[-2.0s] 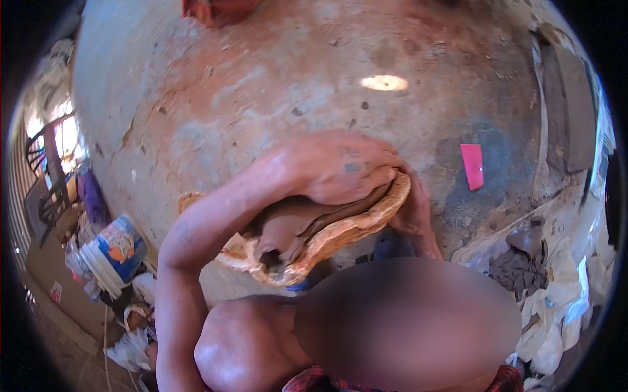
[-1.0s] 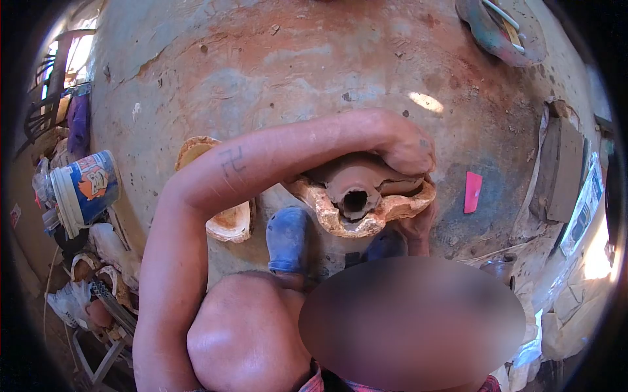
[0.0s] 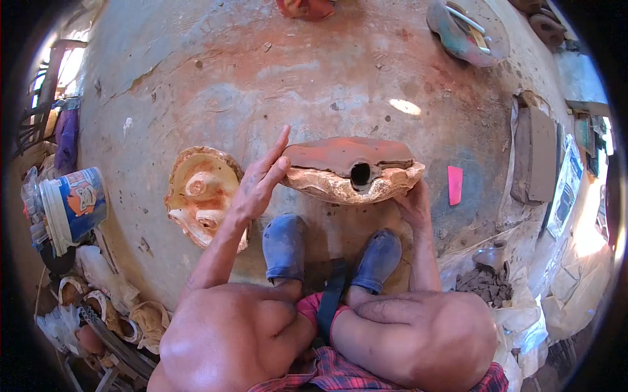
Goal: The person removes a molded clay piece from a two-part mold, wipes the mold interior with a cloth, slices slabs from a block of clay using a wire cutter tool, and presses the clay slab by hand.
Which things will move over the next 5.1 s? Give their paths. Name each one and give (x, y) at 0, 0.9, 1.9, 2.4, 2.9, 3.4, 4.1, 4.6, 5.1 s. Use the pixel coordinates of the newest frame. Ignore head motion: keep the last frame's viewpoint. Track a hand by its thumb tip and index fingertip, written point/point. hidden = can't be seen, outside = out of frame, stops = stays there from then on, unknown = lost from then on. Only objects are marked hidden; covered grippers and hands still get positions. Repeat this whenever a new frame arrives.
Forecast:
stained plaster mold half: (351, 186) (351, 191) (347, 191) (343, 195) (342, 197) (341, 207) (337, 215) (340, 213) (401, 237)
left hand: (284, 158)/(282, 127) (298, 156)/(304, 136) (343, 156)/(350, 143) (341, 156)/(349, 142) (343, 157)/(349, 143) (342, 152)/(348, 141) (262, 167)/(266, 133) (279, 217)/(253, 163) (348, 264)/(347, 245)
right hand: (388, 193)/(403, 158) (380, 200)/(404, 166) (366, 208)/(402, 177) (368, 209)/(402, 179) (370, 210)/(401, 184) (373, 217)/(397, 193) (370, 224)/(389, 207) (379, 226)/(395, 208) (437, 257)/(454, 228)

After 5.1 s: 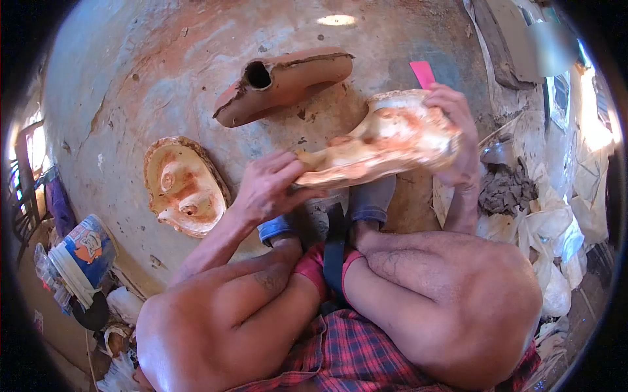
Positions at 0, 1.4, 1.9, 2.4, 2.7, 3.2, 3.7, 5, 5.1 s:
hollow brown clay piece with spout: (285, 86) (285, 86) (295, 83) (296, 89) stops
stained plaster mold half: (378, 147) (439, 118) stops
left hand: (321, 193)/(310, 171) (267, 119)/(220, 55) (268, 107)/(241, 58) (266, 107)/(243, 59) (268, 108)/(243, 61) (267, 110)/(244, 62) (261, 105)/(244, 62) (244, 131)/(216, 83) (245, 130)/(217, 85)
right hand: (423, 151)/(426, 107) (445, 77)/(454, 53) (290, 95)/(256, 56) (286, 93)/(255, 52) (282, 101)/(251, 53) (282, 103)/(250, 54) (291, 99)/(252, 54) (320, 90)/(300, 34) (334, 93)/(315, 40)

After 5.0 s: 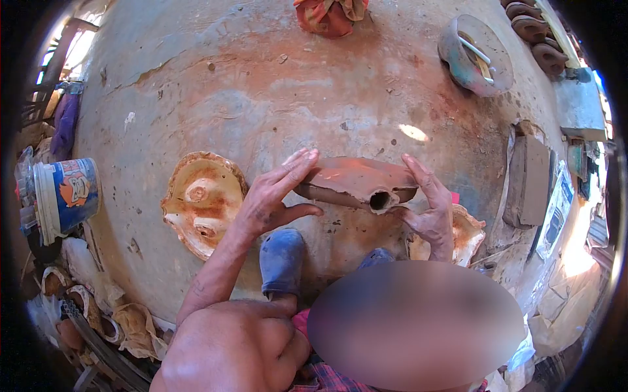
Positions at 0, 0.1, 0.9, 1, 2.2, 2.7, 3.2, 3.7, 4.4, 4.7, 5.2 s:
hollow brown clay piece with spout: (357, 182) (357, 182) (361, 180) (356, 184) (365, 223) hidden hidden hidden (572, 75) (556, 81) (551, 80)
left hand: (315, 207)/(319, 158) (313, 206)/(317, 158) (294, 174)/(295, 147) (273, 145)/(287, 146) (315, 170)/(306, 173) unknown
right hand: (391, 208)/(405, 161) (395, 211)/(407, 165) (442, 188)/(424, 159) (449, 169)/(421, 156) (433, 192)/(416, 187) unknown

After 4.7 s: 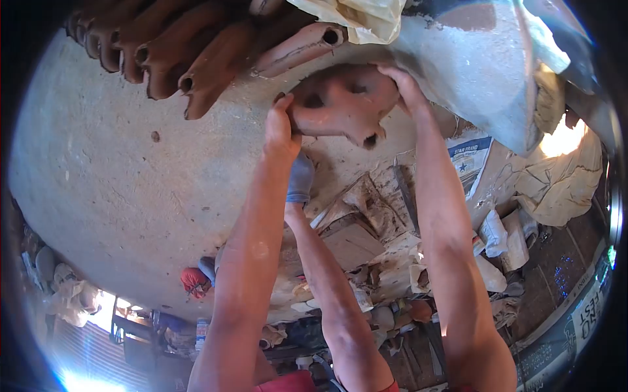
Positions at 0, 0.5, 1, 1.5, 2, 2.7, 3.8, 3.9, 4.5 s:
hollow brown clay piece with spout: (342, 102) (339, 85) (338, 84) (329, 80) stops
left hand: (286, 94)/(291, 89) (286, 80)/(297, 75) (278, 88)/(288, 83) (270, 136)/(271, 132) (208, 332)/(208, 318) (236, 359)/(238, 357) (266, 352)/(265, 347) (262, 350)/(261, 345) (262, 317)/(263, 314)
right hand: (381, 64)/(368, 63) (368, 40)/(357, 47) (394, 33)/(381, 44) (404, 113)/(396, 112) (356, 316)/(363, 306) (331, 375)/(334, 371) (326, 352)/(329, 348) (321, 347)/(324, 343) (329, 291)/(338, 286)

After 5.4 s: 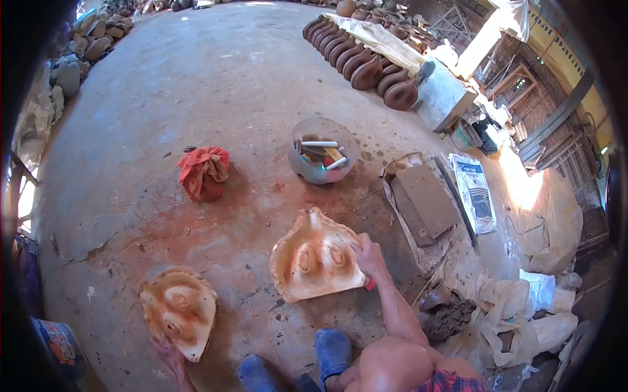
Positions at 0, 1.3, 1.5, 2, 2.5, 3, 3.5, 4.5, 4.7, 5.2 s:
stained plaster mold half: (318, 258) (300, 249) stops
stained plaster mold half: (179, 312) (199, 288) (197, 290) (197, 289) (202, 285) stops
red cloth bundle: (204, 172) (190, 205) (196, 278) (191, 316) (169, 318) (164, 279) (230, 258) (318, 239) (300, 228) (282, 227)
left hand: (159, 337)/(148, 334) (172, 310)/(168, 305) (169, 310)/(168, 303) (157, 317)/(165, 301) (158, 322)/(168, 308) (162, 314)/(168, 306) stops
right hand: (352, 244)/(358, 240) (192, 194)/(192, 180) (208, 266)/(193, 255) (198, 323)/(183, 314) (171, 315)/(154, 302) (163, 267)/(153, 251) (228, 254)/(231, 238) (321, 224)/(331, 220) (298, 217)/(309, 208) (277, 219)/(286, 204)

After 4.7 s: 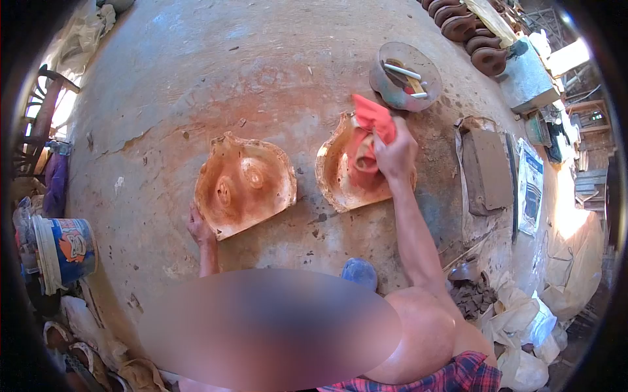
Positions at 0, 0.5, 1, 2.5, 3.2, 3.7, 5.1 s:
stained plaster mold half: (243, 185) (245, 184) (246, 184) (247, 188) (220, 199) (231, 185) (231, 185)
red cloth bundle: (370, 142) (353, 135) (352, 175) (296, 85) (261, 84) stops
left hand: (189, 204)/(199, 200) (191, 205)/(203, 199) (190, 204)/(203, 199) (202, 201)/(202, 197) (181, 199)/(178, 197) (274, 169)/(266, 129) (534, 151)/(525, 151)
right hand: (375, 128)/(389, 122) (353, 122)/(366, 109) (359, 173)/(359, 151) (285, 65)/(298, 54) (421, 200)/(421, 185) (417, 223)/(412, 212) (409, 71)/(407, 73)

